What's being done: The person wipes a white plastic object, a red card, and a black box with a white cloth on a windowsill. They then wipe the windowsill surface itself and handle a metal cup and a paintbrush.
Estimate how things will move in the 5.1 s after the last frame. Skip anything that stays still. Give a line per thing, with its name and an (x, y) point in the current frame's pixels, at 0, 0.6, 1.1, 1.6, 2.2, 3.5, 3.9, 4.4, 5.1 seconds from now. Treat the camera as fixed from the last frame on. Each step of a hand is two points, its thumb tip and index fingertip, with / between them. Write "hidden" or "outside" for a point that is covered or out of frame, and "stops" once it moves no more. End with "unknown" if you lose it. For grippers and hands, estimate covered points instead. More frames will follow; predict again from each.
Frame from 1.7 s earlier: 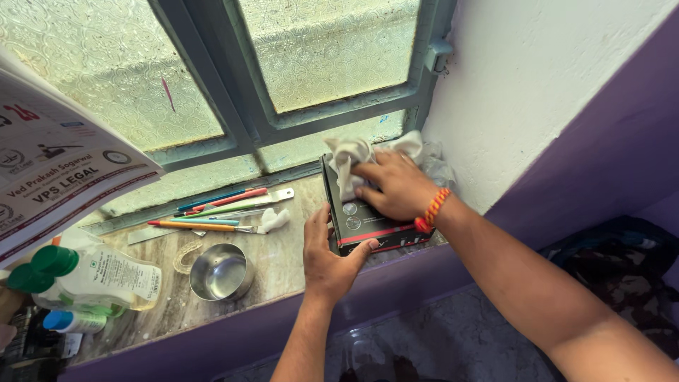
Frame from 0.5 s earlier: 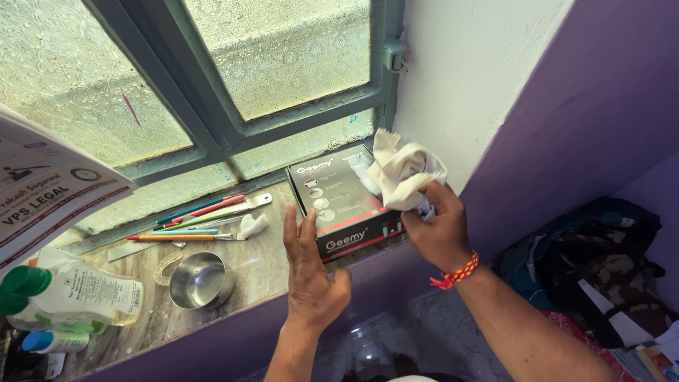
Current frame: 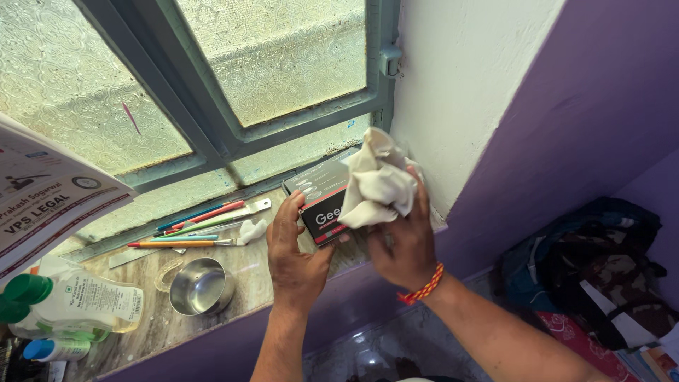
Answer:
black Geemy trimmer box: (331, 202) (315, 202) (339, 202) (315, 208) (325, 211) (317, 224) (330, 229) (317, 210) (319, 131)
white cloth: (377, 183) (352, 181) (406, 171) (364, 238) (387, 136) (375, 124) (386, 132) (406, 115) (301, 225)
left hand: (344, 238)/(302, 194) (337, 231)/(304, 193) (330, 249)/(299, 213) (323, 247)/(283, 215) (321, 254)/(278, 225) (304, 242)/(257, 222) (311, 248)/(269, 224) (320, 233)/(281, 211) (318, 238)/(295, 196)
right hand: (375, 225)/(367, 200) (352, 219)/(347, 188) (390, 206)/(400, 183) (353, 277)/(351, 255) (384, 173)/(383, 154) (384, 162)/(374, 136) (392, 156)/(377, 142) (420, 165)/(400, 133) (315, 268)/(294, 244)

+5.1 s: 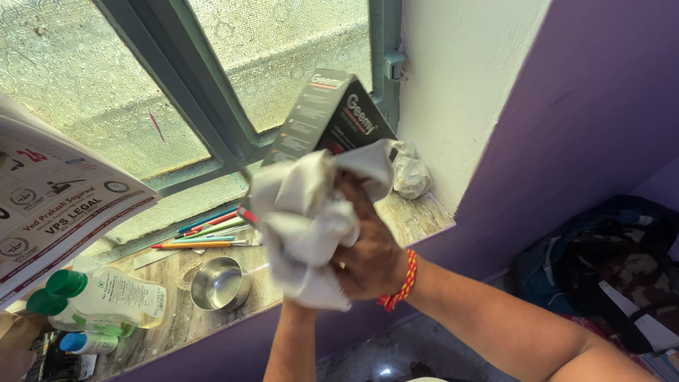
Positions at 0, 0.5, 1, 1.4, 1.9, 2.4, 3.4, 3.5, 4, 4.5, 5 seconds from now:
black Geemy trimmer box: (324, 136) (298, 165) (300, 171) (302, 154) (318, 163) (336, 192) (329, 190) (327, 195) (323, 227) (309, 199) (290, 193)
white cloth: (308, 223) (342, 228) (378, 137) (309, 204) (379, 141) (412, 174) (421, 136) (390, 143) (298, 157) (372, 118) (377, 234)
left hand: (325, 236)/(303, 197) (309, 244)/(285, 216) (332, 251)/(304, 225) (325, 252)/(297, 217) (340, 242)/(292, 215) (334, 242)/(330, 222) (336, 244)/(295, 224) (343, 246)/(302, 226) (345, 252)/(306, 232) (316, 260)/(273, 237) (278, 253)/(279, 227)
right hand: (322, 264)/(301, 240) (342, 263)/(330, 237) (371, 189)/(359, 160) (327, 241)/(313, 219) (365, 170)/(367, 119) (381, 188)/(357, 193) (429, 157)/(415, 150) (385, 172)/(382, 165) (318, 190)/(315, 181) (355, 129)/(359, 148) (342, 198)/(348, 154)

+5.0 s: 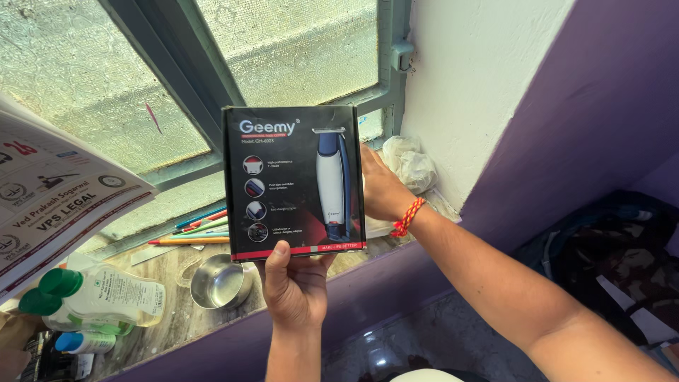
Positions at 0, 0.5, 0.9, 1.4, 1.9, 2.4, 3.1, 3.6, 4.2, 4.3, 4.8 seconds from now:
black Geemy trimmer box: (295, 183) (328, 183) (404, 202) (557, 239) outside outside outside outside hidden hidden hidden
white cloth: (377, 225) (347, 210) (324, 198) (324, 198) (324, 198) (324, 198) (324, 198) (324, 198) (324, 198) (324, 198) (314, 203)
left hand: (283, 245)/(283, 217) (316, 245)/(298, 215) (306, 265)/(345, 206) (400, 227)/(400, 198) (568, 291)/(565, 258) outside outside outside/(675, 258) (492, 262)/(486, 238) (434, 249)/(430, 233) (365, 207)/(358, 193)
right hand: (345, 188)/(351, 143) (371, 203)/(369, 166) (449, 221)/(438, 191) (604, 289)/(593, 250) outside outside outside outside (492, 244)/(479, 238) (437, 240)/(432, 228) (346, 229)/(345, 212)

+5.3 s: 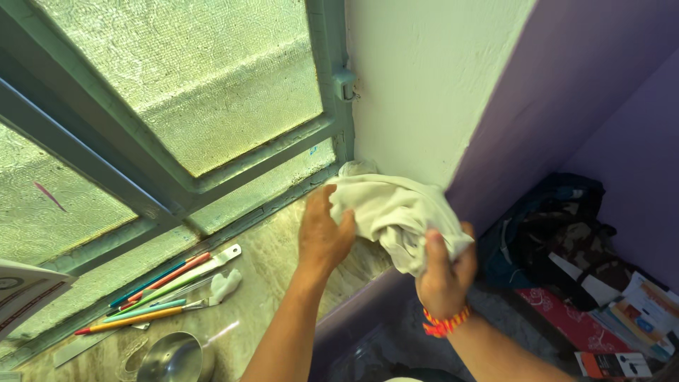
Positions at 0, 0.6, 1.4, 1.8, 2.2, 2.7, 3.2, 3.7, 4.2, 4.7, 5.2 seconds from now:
white cloth: (398, 218) (509, 194) (368, 193) (337, 188) (339, 201) (358, 189) (300, 233) (293, 248) (297, 197) (286, 222) (325, 179)
small filled white plastic bag: (355, 172) (369, 195) (323, 236) (329, 236) (321, 238) (314, 249) (273, 242) (261, 238) (299, 263) (237, 291) (232, 288)
left hand: (350, 209)/(333, 184) (363, 198)/(358, 197) (326, 248)/(319, 255) (326, 248)/(316, 258) (344, 234)/(285, 218) (298, 235)/(293, 213) (272, 233)/(274, 216) (267, 236)/(262, 217) (257, 246)/(286, 217) (195, 294)/(215, 263) (193, 291)/(215, 265)
right hand: (436, 235)/(434, 238) (522, 212)/(554, 200) (318, 223)/(327, 215) (325, 214)/(328, 191) (334, 204)/(325, 204) (379, 170)/(355, 166) (305, 269)/(295, 236) (316, 276)/(296, 257) (300, 224)/(289, 212) (300, 264)/(290, 236) (318, 210)/(314, 186)

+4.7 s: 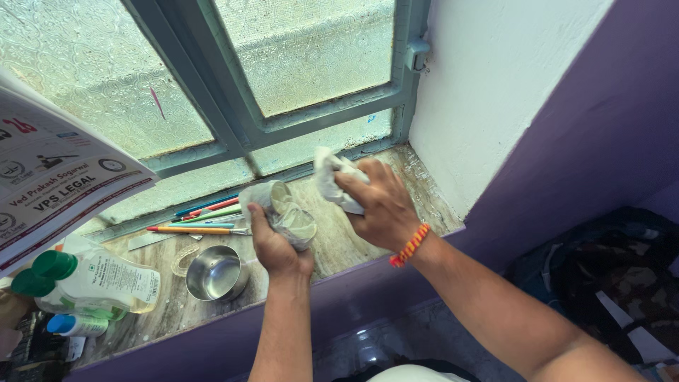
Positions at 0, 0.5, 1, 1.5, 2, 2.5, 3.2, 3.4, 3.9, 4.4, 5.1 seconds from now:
white cloth: (334, 178) (378, 152) (460, 245) (388, 218) (404, 173) (507, 273) (481, 256) (416, 217) (327, 179) (312, 253) (296, 242)
small filled white plastic bag: (281, 214) (279, 209) (316, 198) (318, 188) (302, 195) (379, 173) (413, 154) stops
steel cup: (216, 274) (216, 274) (216, 274) (216, 274) (216, 274) (216, 274) (216, 274) (216, 274) (216, 274) (216, 274) (207, 263)
left hand: (248, 205)/(269, 186) (249, 200)/(269, 186) (288, 182)/(308, 173) (291, 173)/(310, 161) (277, 178)/(294, 166) (379, 156)/(379, 155) (395, 155)/(369, 137) (366, 183)/(348, 162) (258, 231)/(253, 217) (266, 263)/(258, 252) (245, 277)/(169, 253)
right hand: (339, 207)/(336, 182) (366, 172)/(368, 150) (456, 263)/(453, 248) (386, 263)/(379, 236) (385, 199)/(393, 177) (510, 269)/(518, 261) (496, 252)/(492, 238) (420, 240)/(426, 217) (309, 200)/(311, 173) (312, 273)/(312, 258) (277, 247)/(278, 234)

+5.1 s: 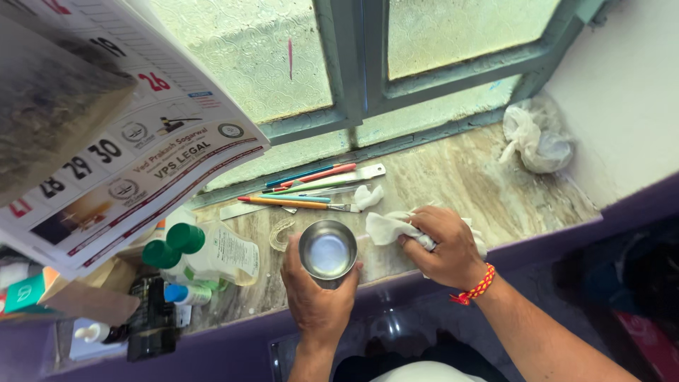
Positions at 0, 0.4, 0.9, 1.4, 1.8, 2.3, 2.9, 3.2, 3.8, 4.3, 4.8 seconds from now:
white cloth: (403, 230) (411, 226) (405, 191) (413, 169) stops
steel cup: (328, 250) (344, 232) (375, 213) (437, 207) (515, 218) outside outside outside outside outside outside
left hand: (360, 267)/(292, 236) (374, 254)/(314, 213) (409, 243)/(340, 188) (463, 245)/(410, 172) (495, 254)/(474, 180) (548, 223)/(537, 182) (534, 215)/(520, 167) (527, 204)/(511, 158) (506, 204)/(489, 163) (494, 197)/(477, 160) (503, 208)/(488, 170)
right hand: (403, 240)/(405, 225) (406, 238)/(407, 218) (404, 210)/(416, 182) (425, 242)/(476, 188) (484, 253)/(553, 196) (670, 333)/outside outside outside outside outside outside

